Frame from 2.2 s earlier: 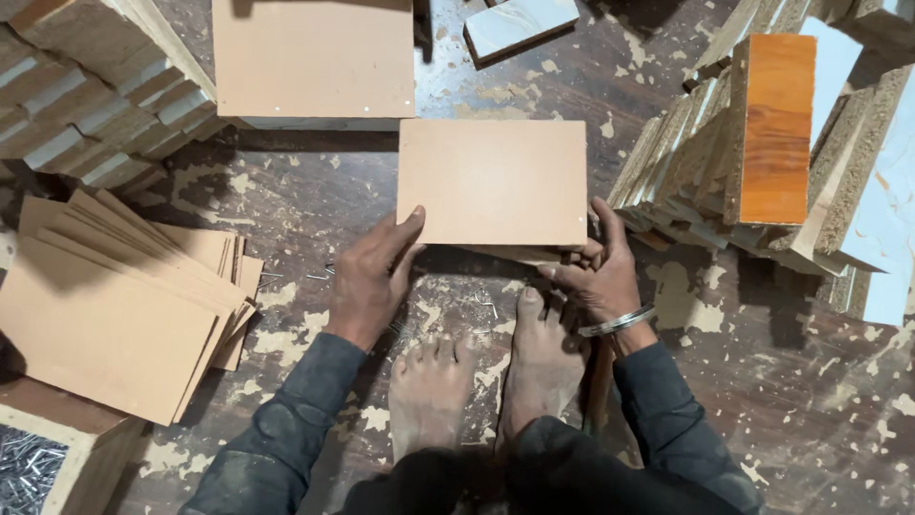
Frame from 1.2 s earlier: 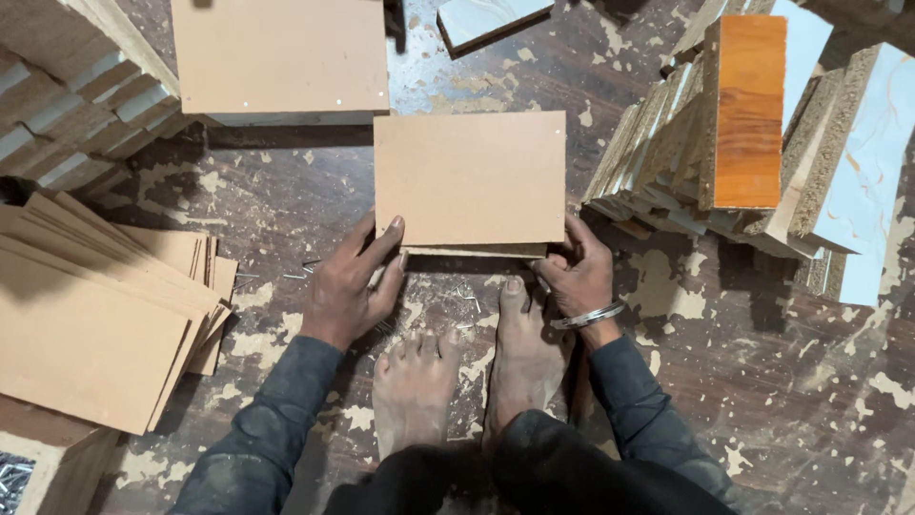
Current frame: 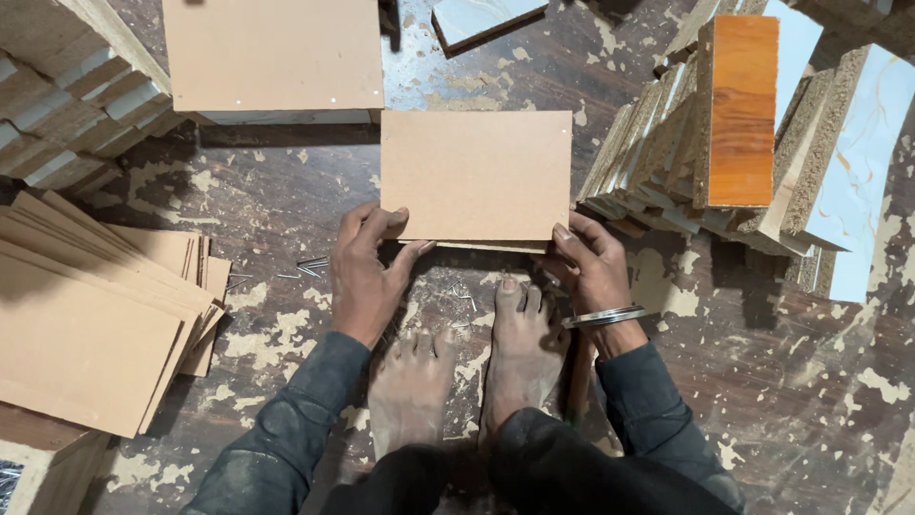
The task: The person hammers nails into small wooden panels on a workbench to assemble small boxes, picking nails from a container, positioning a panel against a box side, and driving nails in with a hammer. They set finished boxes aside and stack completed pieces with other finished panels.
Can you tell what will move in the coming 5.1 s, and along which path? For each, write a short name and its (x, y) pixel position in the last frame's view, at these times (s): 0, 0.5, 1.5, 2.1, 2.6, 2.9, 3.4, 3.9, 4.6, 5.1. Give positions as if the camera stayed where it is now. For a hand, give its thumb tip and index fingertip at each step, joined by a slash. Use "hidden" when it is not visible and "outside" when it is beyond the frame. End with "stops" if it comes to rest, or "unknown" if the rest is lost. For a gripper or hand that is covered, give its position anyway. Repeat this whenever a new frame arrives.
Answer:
wooden-handled hammer with yellow band: (579, 365) (579, 365) (579, 365) (579, 365) (579, 365) (579, 365) (579, 365) (579, 365) (589, 329) (656, 355)
left hand: (426, 247)/(403, 218) (426, 244)/(405, 215) (372, 245)/(400, 218) (374, 243)/(393, 220) (368, 252)/(393, 227) (370, 249)/(392, 220) (362, 235)/(392, 209) (374, 321)/(370, 306) (432, 282)/(433, 281) (463, 282)/(469, 271)
right hand: (562, 229)/(556, 214) (559, 232)/(552, 222) (539, 241)/(543, 215) (532, 244)/(539, 210) (542, 235)/(531, 208) (537, 234)/(534, 207) (527, 245)/(535, 204) (586, 325)/(624, 295) (579, 338)/(585, 323) (605, 372)/(590, 354)

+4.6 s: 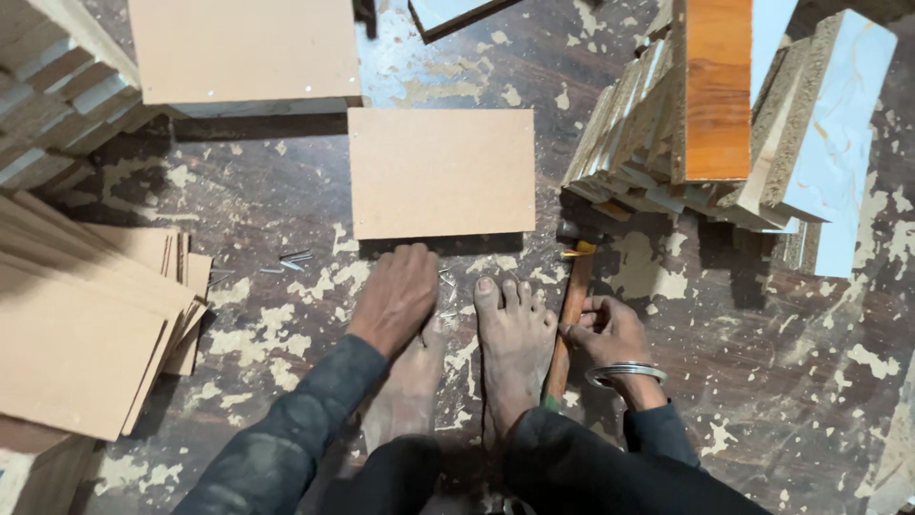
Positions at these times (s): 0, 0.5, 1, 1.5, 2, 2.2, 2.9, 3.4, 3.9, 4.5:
wooden-handled hammer with yellow band: (572, 309) (624, 325) (623, 316) (589, 298) (606, 296) (603, 278) (605, 276) (545, 290) (463, 312) (456, 313)
small steel nail: hidden (461, 263) (499, 226) (498, 226) (497, 227) (500, 226) (495, 225) hidden hidden hidden
left hand: (420, 274)/(421, 273) (449, 271)/(456, 260) (488, 229)/(492, 222) (490, 225)/(485, 217) (487, 228)/(487, 221) (487, 226)/(486, 218) (488, 262)/(475, 163) (439, 250)/(412, 192) (308, 268)/(295, 247) (291, 273)/(280, 256)
right hand: (570, 325)/(576, 310) (596, 357)/(581, 339) (592, 372)/(578, 358) (580, 344)/(572, 344) (590, 340)/(573, 342) (586, 335)/(567, 344) (584, 331)/(568, 325) (580, 320)/(574, 332) (558, 330)/(558, 348) (553, 336)/(549, 340)

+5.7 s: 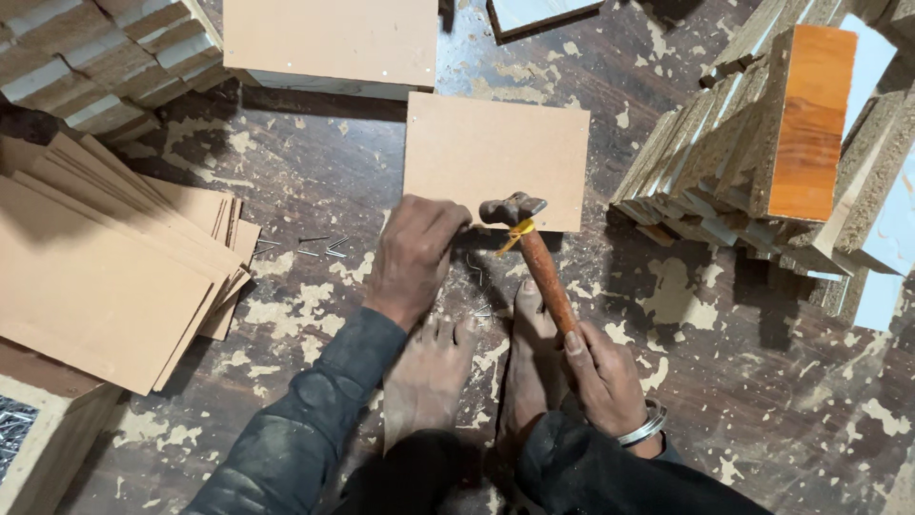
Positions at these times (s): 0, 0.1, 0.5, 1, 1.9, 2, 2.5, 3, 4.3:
small wooden box with tan panel and orange side: (496, 162) (497, 162) (498, 162) (496, 162) (496, 162) (495, 161) (495, 158) (495, 161) outside
wooden-handled hammer with yellow band: (548, 283) (540, 283) (531, 285) (562, 290) (552, 303) (513, 273) (553, 246) (609, 243) (586, 255)
left hand: (458, 229)/(464, 214) (453, 225)/(459, 213) (454, 222)/(454, 213) (456, 223)/(455, 217) (448, 248)/(436, 160) (447, 248)/(437, 157) (461, 249)/(429, 148) (420, 196)/(387, 161) (414, 117)/outside
right hand: (571, 335)/(566, 346) (565, 336)/(562, 343) (563, 333)/(558, 334) (578, 335)/(564, 346) (567, 328)/(565, 288) (544, 322)/(550, 301) (573, 302)/(575, 298) (612, 295)/(630, 293) (581, 160)/(576, 99)

